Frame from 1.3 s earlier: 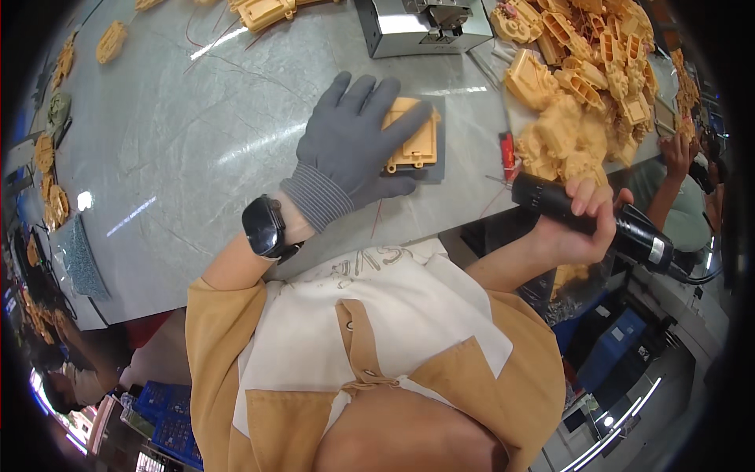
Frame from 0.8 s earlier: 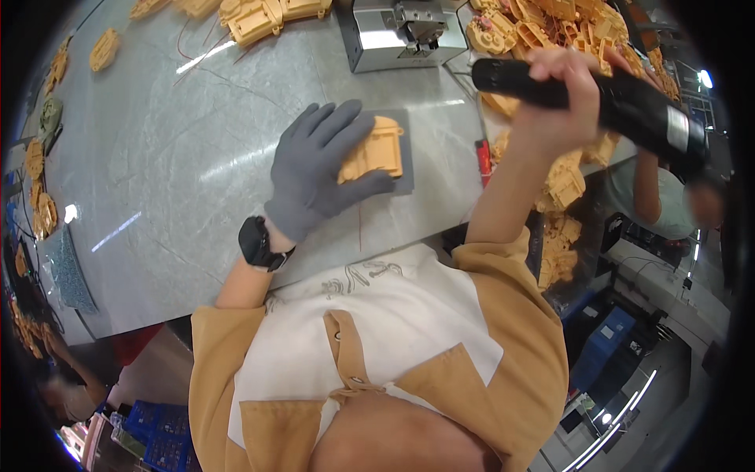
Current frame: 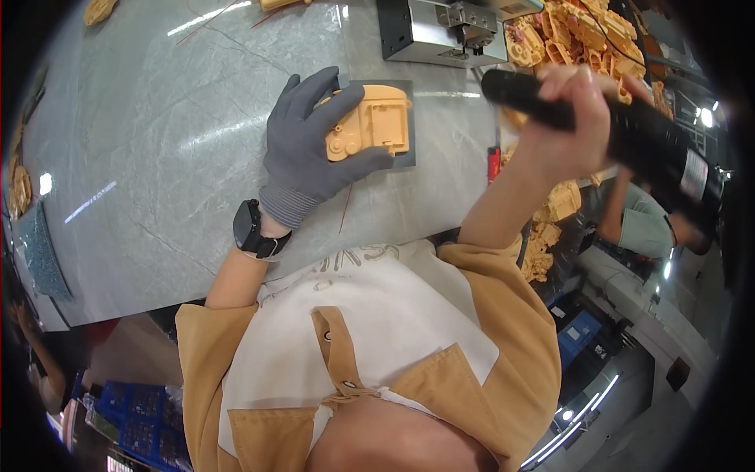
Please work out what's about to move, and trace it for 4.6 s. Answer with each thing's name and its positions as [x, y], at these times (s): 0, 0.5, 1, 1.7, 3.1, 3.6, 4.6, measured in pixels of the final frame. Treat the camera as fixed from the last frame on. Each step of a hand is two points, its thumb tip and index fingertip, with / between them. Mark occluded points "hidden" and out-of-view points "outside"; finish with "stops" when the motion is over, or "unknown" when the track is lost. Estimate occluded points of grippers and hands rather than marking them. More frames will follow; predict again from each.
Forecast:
black electric screwdriver: [611, 127] [598, 54] [613, 73] [562, 212] [602, 49] [564, 124] [515, 59]
left hand: [385, 157]/[361, 93] [375, 153]/[353, 91] [372, 156]/[354, 92] [380, 151]/[359, 89] [376, 148]/[347, 94] stops
right hand: [583, 73]/[624, 66] [576, 15]/[600, 14] [580, 20]/[611, 26] [534, 203]/[598, 139] [556, 5]/[598, 7] [502, 85]/[559, 24] [476, 51]/outside

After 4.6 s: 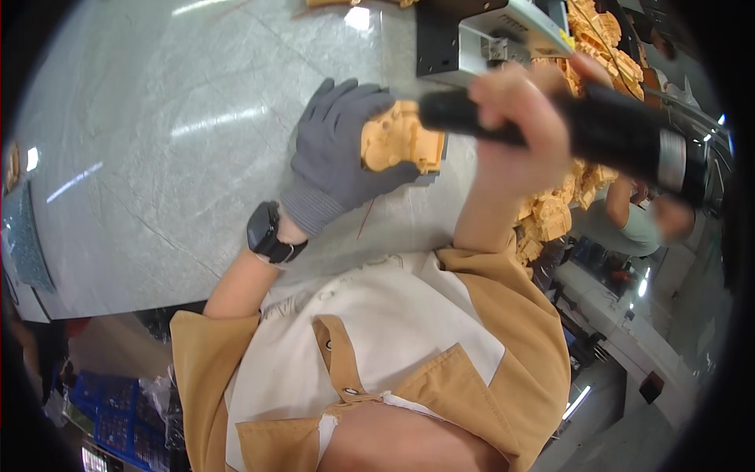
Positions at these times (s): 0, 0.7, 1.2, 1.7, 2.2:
black electric screwdriver: [572, 127] [607, 113] [625, 118] [583, 244] [547, 229]
right hand: [544, 112]/[586, 67] [577, 81]/[612, 78] [602, 74]/[636, 79] [553, 223]/[629, 181] [476, 205]/[553, 157]

